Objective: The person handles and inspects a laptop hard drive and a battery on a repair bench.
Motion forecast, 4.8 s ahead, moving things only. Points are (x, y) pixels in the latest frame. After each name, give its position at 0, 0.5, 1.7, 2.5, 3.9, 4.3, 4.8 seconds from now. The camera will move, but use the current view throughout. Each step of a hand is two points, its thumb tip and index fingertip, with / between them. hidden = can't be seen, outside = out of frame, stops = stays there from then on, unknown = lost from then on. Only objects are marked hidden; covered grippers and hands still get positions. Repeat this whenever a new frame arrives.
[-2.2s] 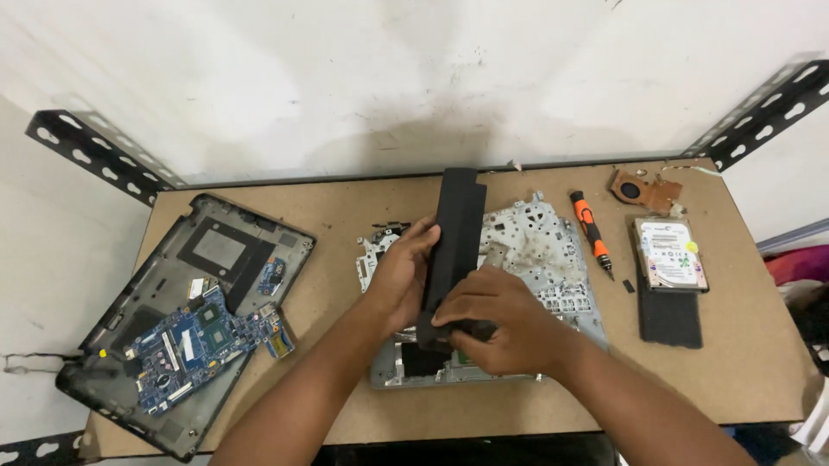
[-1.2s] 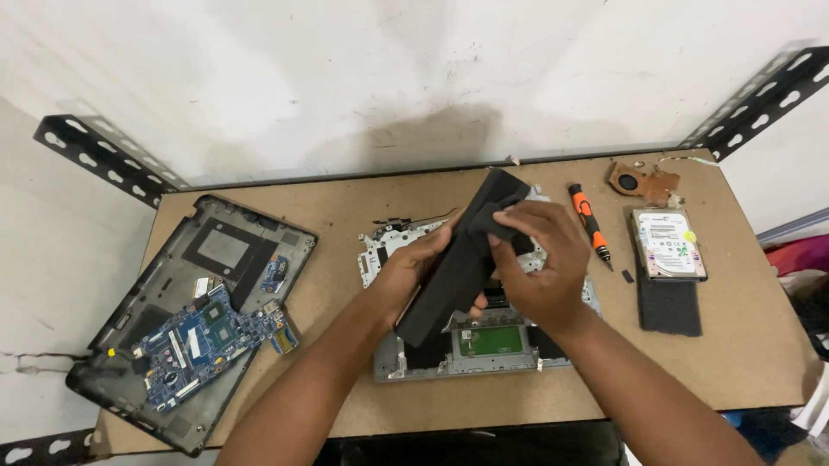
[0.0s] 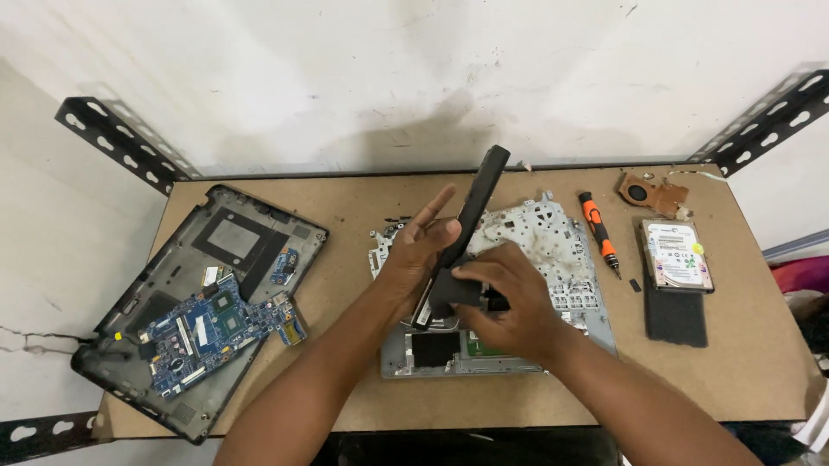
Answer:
small dark gray wiping cloth: (459, 290) (469, 272) (464, 269) (480, 241) (448, 304) (486, 243) (483, 250)
left hand: (456, 225)/(451, 189) (464, 223)/(460, 198) (465, 237)/(465, 210) (473, 252)/(475, 211) (426, 196)/(461, 204) (446, 216)/(462, 196) (458, 225)/(476, 198)
right hand: (455, 292)/(453, 269) (468, 271)/(471, 250) (470, 272)/(464, 253) (486, 249)/(477, 226) (436, 302)/(429, 290) (484, 248)/(488, 225) (476, 251)/(482, 222)

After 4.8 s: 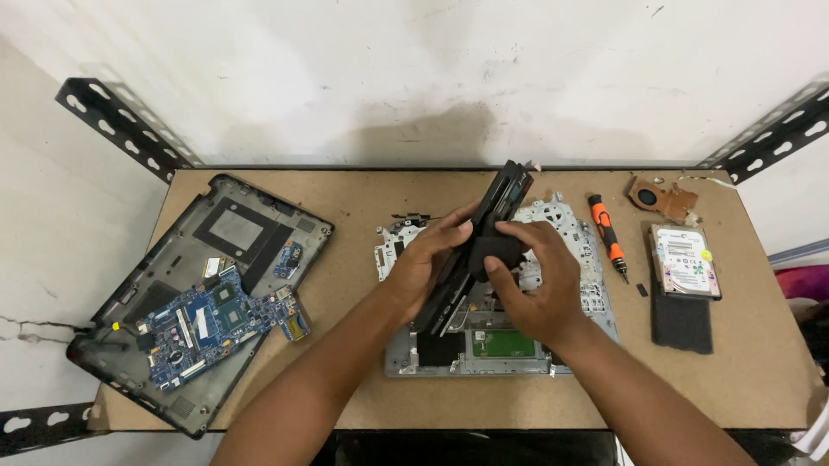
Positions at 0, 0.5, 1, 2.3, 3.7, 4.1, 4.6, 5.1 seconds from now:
long black laptop battery: (473, 250) (472, 253) (467, 252) (472, 262) (461, 262) (462, 264) (465, 265) (460, 257)
small dark gray wiping cloth: (495, 254) (482, 275) (473, 294) (509, 247) (485, 258) (488, 265) (514, 239) (465, 294)
left hand: (469, 226)/(486, 199) (463, 226)/(485, 204) (465, 225)/(487, 203) (469, 219)/(492, 257) (446, 222)/(470, 235) (446, 217)/(467, 234) (465, 216)/(488, 255) (450, 216)/(481, 236)
right hand: (488, 255)/(495, 225) (475, 269)/(469, 246) (458, 286)/(450, 269) (514, 240)/(514, 226) (478, 268)/(482, 247) (464, 279)/(486, 264) (495, 241)/(515, 236) (444, 299)/(457, 288)

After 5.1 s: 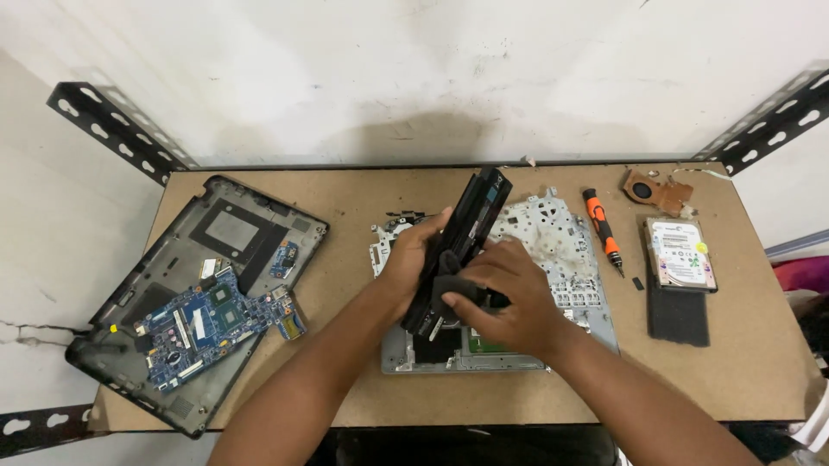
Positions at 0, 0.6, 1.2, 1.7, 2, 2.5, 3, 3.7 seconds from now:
long black laptop battery: (456, 252) (456, 256) (441, 245) (452, 262) (457, 267) (453, 268) (454, 271) (450, 265)
small dark gray wiping cloth: (460, 289) (470, 274) (449, 301) (486, 248) (509, 231) (485, 254) (530, 216) (498, 245)
left hand: (446, 212)/(478, 231) (444, 211)/(469, 227) (429, 196)/(466, 215) (432, 219)/(456, 231) (459, 214)/(494, 242) (453, 218)/(485, 234) (460, 214)/(493, 252) (448, 210)/(476, 249)
right hand: (439, 294)/(452, 283) (459, 277)/(467, 267) (435, 323)/(442, 290) (473, 258)/(483, 240) (499, 233)/(509, 231) (470, 261)/(484, 259) (516, 215)/(526, 219) (482, 251)/(501, 242)

